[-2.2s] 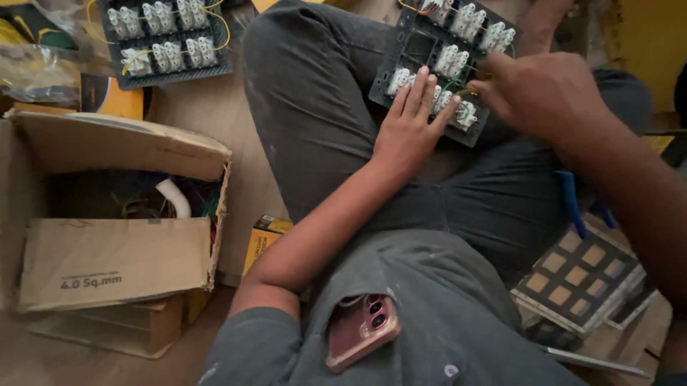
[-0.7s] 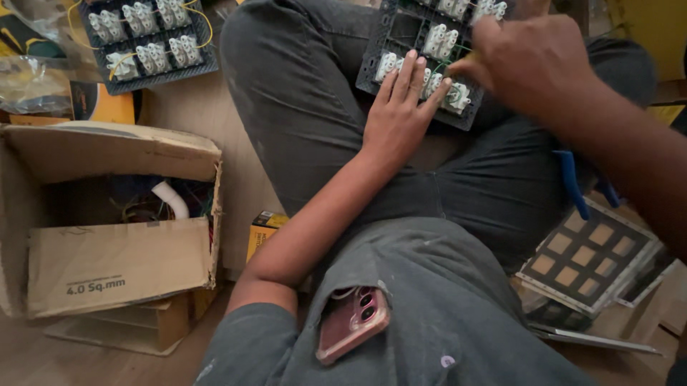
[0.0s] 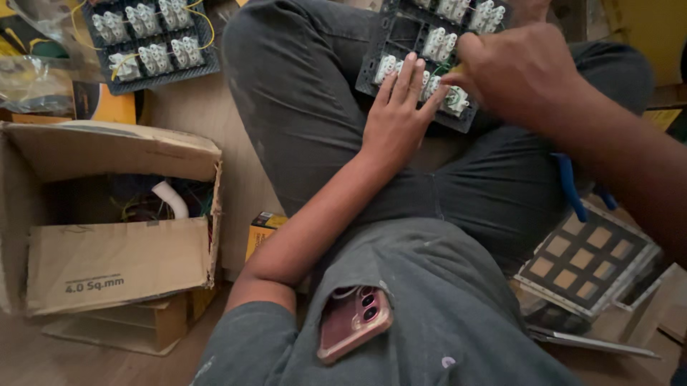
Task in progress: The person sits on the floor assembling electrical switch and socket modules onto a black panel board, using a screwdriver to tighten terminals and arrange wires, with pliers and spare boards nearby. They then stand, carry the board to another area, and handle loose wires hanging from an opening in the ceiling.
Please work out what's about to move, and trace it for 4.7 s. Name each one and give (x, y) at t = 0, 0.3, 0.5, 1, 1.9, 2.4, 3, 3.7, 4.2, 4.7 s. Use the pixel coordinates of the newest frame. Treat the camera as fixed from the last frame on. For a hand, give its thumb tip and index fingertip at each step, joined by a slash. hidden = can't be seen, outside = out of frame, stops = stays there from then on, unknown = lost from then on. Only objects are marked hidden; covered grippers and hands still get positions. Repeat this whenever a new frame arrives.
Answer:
black switch panel board with white modules: (435, 49) (435, 49) (433, 49) (434, 49) (436, 55) (458, 57) (458, 57) (409, 54) (443, 77) outside
yellow screwdriver: (457, 73) (457, 72) (455, 72) (459, 76) (587, 108) (593, 128) (485, 169) hidden hidden hidden
blue-handled pliers: (574, 179) (574, 179) (574, 179) (574, 179) (574, 179) (657, 164) (497, 119) outside outside outside
left hand: (422, 112)/(445, 81) (424, 111)/(446, 80) (424, 112)/(446, 79) (427, 113)/(444, 79) (439, 98)/(438, 90) (499, 187)/(515, 118) (464, 114)/(474, 111) (469, 10)/outside (501, 27)/(484, 3) outside
right hand: (453, 77)/(477, 63) (450, 73)/(481, 61) (450, 77)/(475, 63) (463, 78)/(497, 69) (586, 132)/(604, 131) (586, 138)/(584, 147) (474, 180)/(507, 159) unknown

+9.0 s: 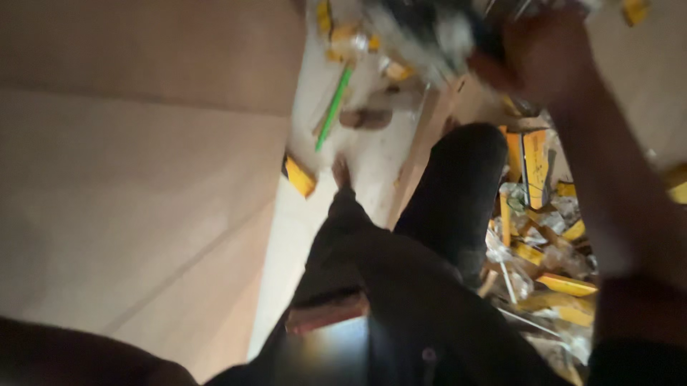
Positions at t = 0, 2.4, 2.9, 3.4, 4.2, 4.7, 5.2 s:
black switch panel board with white modules: hidden (578, 86) (538, 19) (573, 51) (655, 18) (601, 134) (476, 256)
blue-handled pliers: hidden hidden hidden hidden outside outside (511, 174)

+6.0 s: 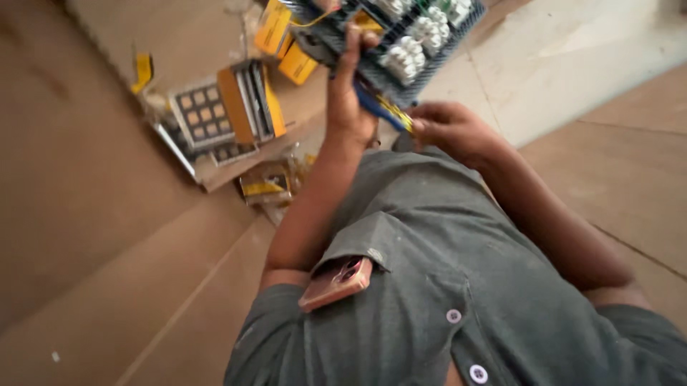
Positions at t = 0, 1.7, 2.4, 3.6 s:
black switch panel board with white modules: (397, 30) outside outside hidden
blue-handled pliers: (349, 80) hidden outside hidden
left hand: (348, 38)/(362, 38) outside outside unknown
right hand: (415, 127)/(403, 121) outside unknown

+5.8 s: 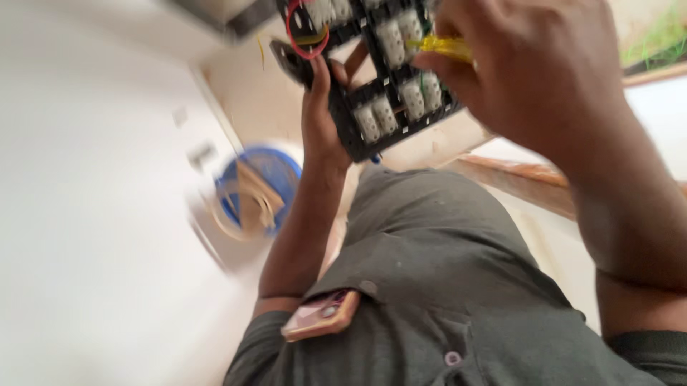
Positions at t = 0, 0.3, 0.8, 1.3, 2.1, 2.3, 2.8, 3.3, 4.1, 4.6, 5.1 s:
black switch panel board with white modules: (381, 51) outside outside outside outside outside hidden hidden hidden hidden hidden
yellow screwdriver: (445, 47) outside outside outside hidden hidden hidden hidden hidden hidden hidden
blue-handled pliers: (298, 66) outside outside outside outside outside hidden hidden hidden hidden hidden
left hand: (314, 64)/(336, 82) outside outside outside outside outside unknown
right hand: (433, 23)/outside outside outside outside unknown

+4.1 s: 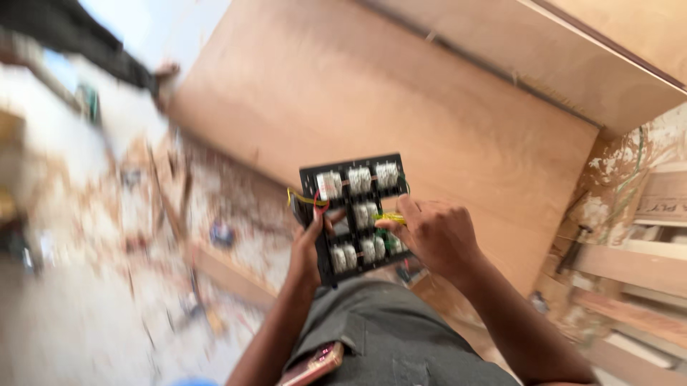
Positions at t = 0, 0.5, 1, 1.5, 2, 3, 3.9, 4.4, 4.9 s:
black switch panel board with white modules: (360, 217) (449, 11) outside outside outside outside outside outside outside
yellow screwdriver: (393, 219) (506, 2) outside outside outside outside outside outside outside
blue-handled pliers: (301, 212) outside outside outside outside outside outside outside outside
left hand: (317, 213)/(325, 226) outside/(401, 10) outside outside outside outside outside outside outside
right hand: (383, 224)/(402, 210) (493, 9)/outside outside outside outside outside outside outside outside

